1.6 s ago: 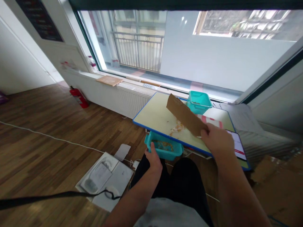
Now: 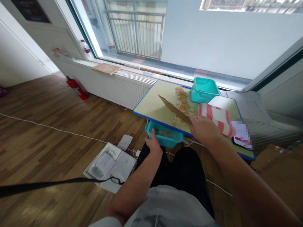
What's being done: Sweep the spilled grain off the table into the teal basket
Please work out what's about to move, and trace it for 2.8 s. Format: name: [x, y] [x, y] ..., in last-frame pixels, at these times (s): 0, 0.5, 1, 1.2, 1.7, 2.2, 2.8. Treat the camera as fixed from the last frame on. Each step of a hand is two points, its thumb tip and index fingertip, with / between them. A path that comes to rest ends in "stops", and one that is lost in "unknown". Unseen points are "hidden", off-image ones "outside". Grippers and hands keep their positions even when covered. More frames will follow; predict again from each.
brown cardboard strip: [175, 110] [174, 115] [168, 112] [142, 90] [144, 102] [159, 111] [174, 103]
right hand: [193, 124]/[190, 120] [193, 128]/[189, 122] [187, 121]/[184, 116] [160, 95]/[157, 94] [160, 94]/[155, 95] [176, 99]/[170, 101] [200, 103]/[195, 102]

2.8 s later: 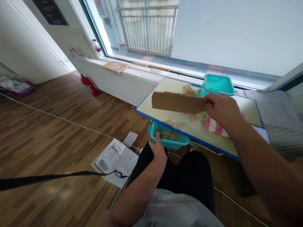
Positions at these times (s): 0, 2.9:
brown cardboard strip: [179, 103] [177, 133]
right hand: [209, 104]/[203, 103] [208, 153]/[200, 145]

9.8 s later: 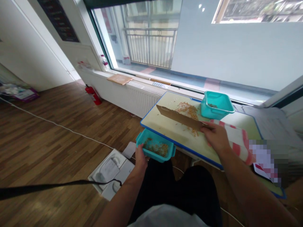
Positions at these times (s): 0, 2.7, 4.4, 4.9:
brown cardboard strip: [181, 119] [152, 119] [184, 135] [202, 140]
right hand: [202, 128]/[198, 122] [168, 129]/[164, 126] [200, 161]/[199, 151] [227, 174]/[220, 163]

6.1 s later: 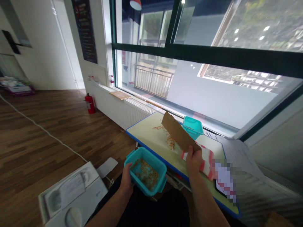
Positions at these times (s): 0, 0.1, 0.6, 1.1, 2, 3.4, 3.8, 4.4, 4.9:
teal plastic basket: [146, 171] [146, 171] [148, 169] [152, 169] [151, 170] [156, 171] [157, 171] [155, 170] [154, 170]
brown cardboard strip: [179, 134] [179, 133] [175, 132] [173, 133] [167, 135] [166, 138] [166, 140] [166, 140] [166, 143]
left hand: [132, 163]/[133, 163] [132, 164]/[134, 164] [134, 165]/[135, 165] [139, 162]/[140, 163] [138, 162]/[139, 164] [144, 163]/[142, 164] stops
right hand: [191, 146]/[192, 146] [189, 146]/[191, 147] [187, 146]/[186, 145] [186, 146]/[186, 144] [183, 146]/[183, 144] [179, 152]/[180, 150] [178, 156]/[181, 153] [173, 158]/[176, 154] [171, 160]/[175, 156]

